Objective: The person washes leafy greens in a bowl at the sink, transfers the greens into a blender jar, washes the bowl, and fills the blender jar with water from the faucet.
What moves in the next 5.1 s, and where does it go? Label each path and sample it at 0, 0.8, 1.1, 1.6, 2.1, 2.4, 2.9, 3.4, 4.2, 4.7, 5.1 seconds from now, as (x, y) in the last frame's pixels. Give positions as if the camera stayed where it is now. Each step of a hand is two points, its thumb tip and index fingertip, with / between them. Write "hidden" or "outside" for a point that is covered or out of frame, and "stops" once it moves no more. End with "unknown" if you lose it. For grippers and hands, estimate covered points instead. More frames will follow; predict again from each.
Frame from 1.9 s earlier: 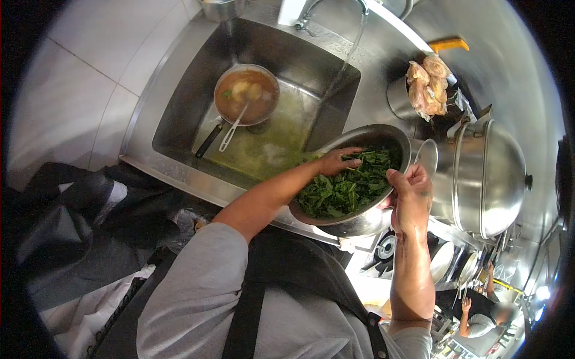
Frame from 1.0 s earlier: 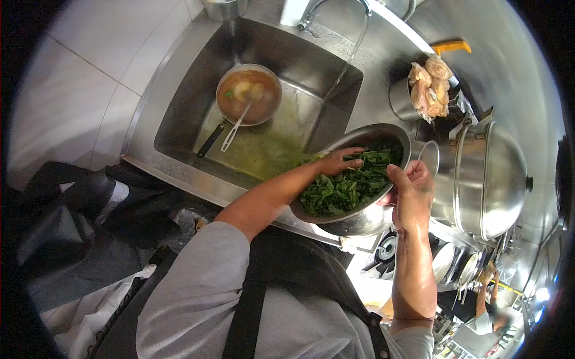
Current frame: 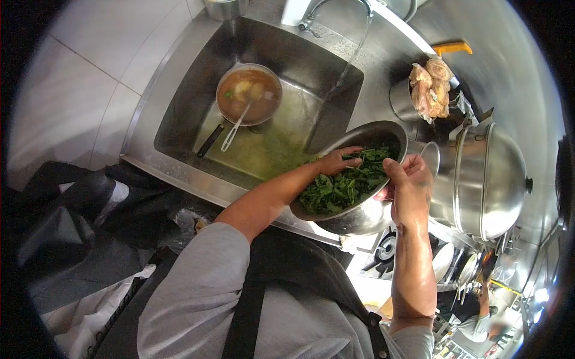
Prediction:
right hand: (389, 160)/(399, 166) (388, 155)/(399, 161) (387, 151)/(398, 160) (387, 150)/(397, 159) (383, 148)/(396, 155) (383, 146)/(395, 154) (382, 144)/(395, 152) (381, 142)/(394, 151) (381, 141)/(393, 149) (380, 139)/(392, 148) (379, 136)/(390, 146)

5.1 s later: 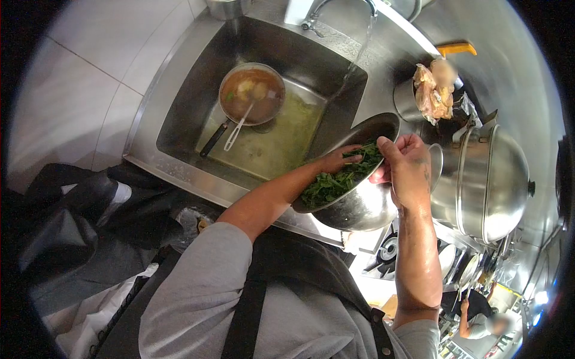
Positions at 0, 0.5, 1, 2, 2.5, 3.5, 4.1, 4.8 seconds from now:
steel bowl of leafy greens: (349, 173) (349, 172) (348, 171) (348, 171) (351, 173) (360, 219) (362, 219) (384, 240)
left hand: (362, 159)/(363, 150) (361, 157)/(363, 150) (361, 157)/(364, 151) (362, 158)/(363, 150) (361, 157)/(363, 151) (377, 216)/(391, 196) (402, 225)/(405, 220) (451, 191)/(438, 209)
right hand: (384, 139)/(395, 149) (383, 138)/(395, 148) (382, 135)/(393, 146) (381, 133)/(392, 144) (385, 141)/(395, 148) (386, 270)/(386, 266) (386, 269)/(385, 266) (397, 269)/(407, 264)

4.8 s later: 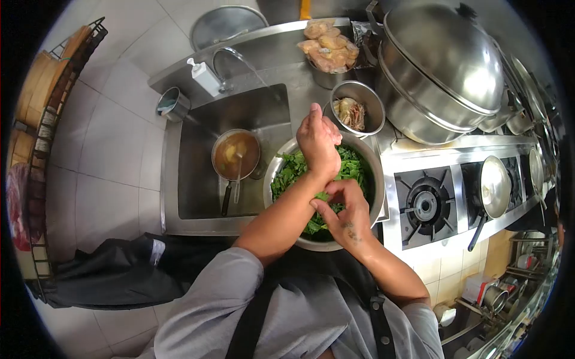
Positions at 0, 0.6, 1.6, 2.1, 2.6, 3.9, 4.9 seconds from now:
steel bowl of leafy greens: (323, 190) (323, 190) (313, 185) (317, 185) (317, 185) (317, 185) (328, 193)
stacked steel cups with food: (355, 109) (355, 109) (355, 109) (355, 109) (346, 107) (281, 64) (281, 64)
curved chrome faucet: (222, 54) (222, 54) (211, 67) (221, 74) (222, 75) (223, 74) (208, 83)
left hand: (313, 106)/(320, 129) (294, 145)/(330, 145) (224, 54)/(220, 54) (234, 85)/(236, 85) (240, 90)/(240, 94) (234, 90)/(229, 93) (276, 190)/(268, 182)
right hand: (321, 206)/(332, 196) (331, 202)/(327, 195) (354, 190)/(358, 181) (356, 167)/(361, 165) (365, 121)/(362, 126) (328, 112)/(336, 105) (366, 206)/(366, 192)

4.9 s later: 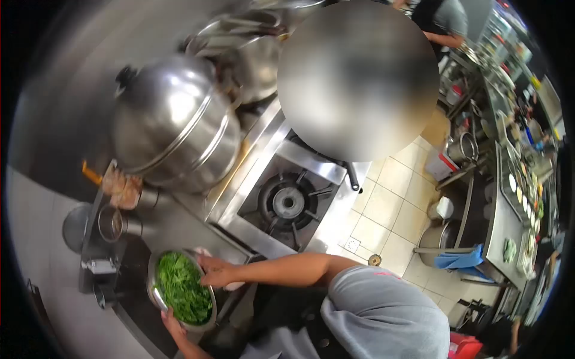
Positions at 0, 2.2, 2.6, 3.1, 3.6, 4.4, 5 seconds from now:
steel bowl of leafy greens: (182, 289) hidden (190, 283) (188, 284) (188, 284) (188, 288) (311, 235)

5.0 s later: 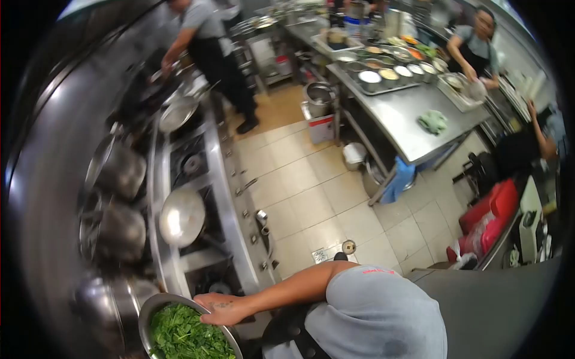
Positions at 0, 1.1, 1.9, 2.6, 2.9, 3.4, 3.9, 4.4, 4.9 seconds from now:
steel bowl of leafy greens: (187, 334) (448, 156) (508, 174) (539, 187) (540, 197) stops
left hand: (162, 353)/(149, 349) (431, 120)/(431, 120) (510, 146)/(509, 142) (539, 169)/(538, 168) (543, 183)/(541, 180) (557, 175)/(553, 178) (554, 174)/(551, 177) (550, 169)/(547, 170) (554, 173)/(549, 175)
right hand: (204, 320)/(205, 313) (474, 184)/(475, 187) (512, 202)/(512, 205) (543, 203)/(544, 209) (543, 205)/(544, 214) (540, 182)/(548, 196) (541, 192)/(545, 197) (537, 191)/(542, 195) (548, 192)/(553, 198)

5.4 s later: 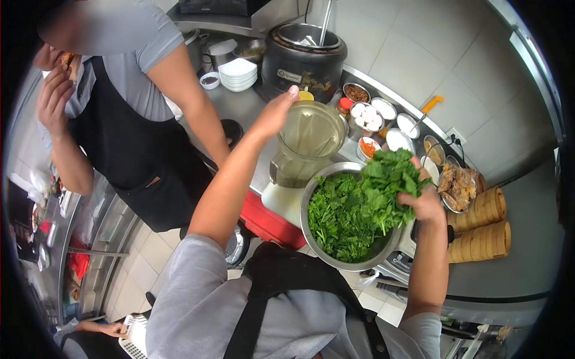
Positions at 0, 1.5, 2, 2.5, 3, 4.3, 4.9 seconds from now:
handful of leafy greens: (392, 184) (309, 143) stops
handful of leafy greens: hidden hidden (331, 197) (349, 194) (388, 188) (323, 153) (310, 139)
left hand: (295, 88)/(297, 93) (293, 102)/(299, 101) (294, 106)/(300, 99) (294, 107)/(301, 100) (296, 98)/(304, 98) (292, 102)/(298, 100) (275, 147)/(284, 157)
right hand: (394, 198)/(402, 154) (335, 139)/(333, 136) (325, 228)/(323, 191) (348, 204)/(348, 183) (380, 200)/(382, 177) (306, 155)/(305, 154) (350, 184)/(353, 180)

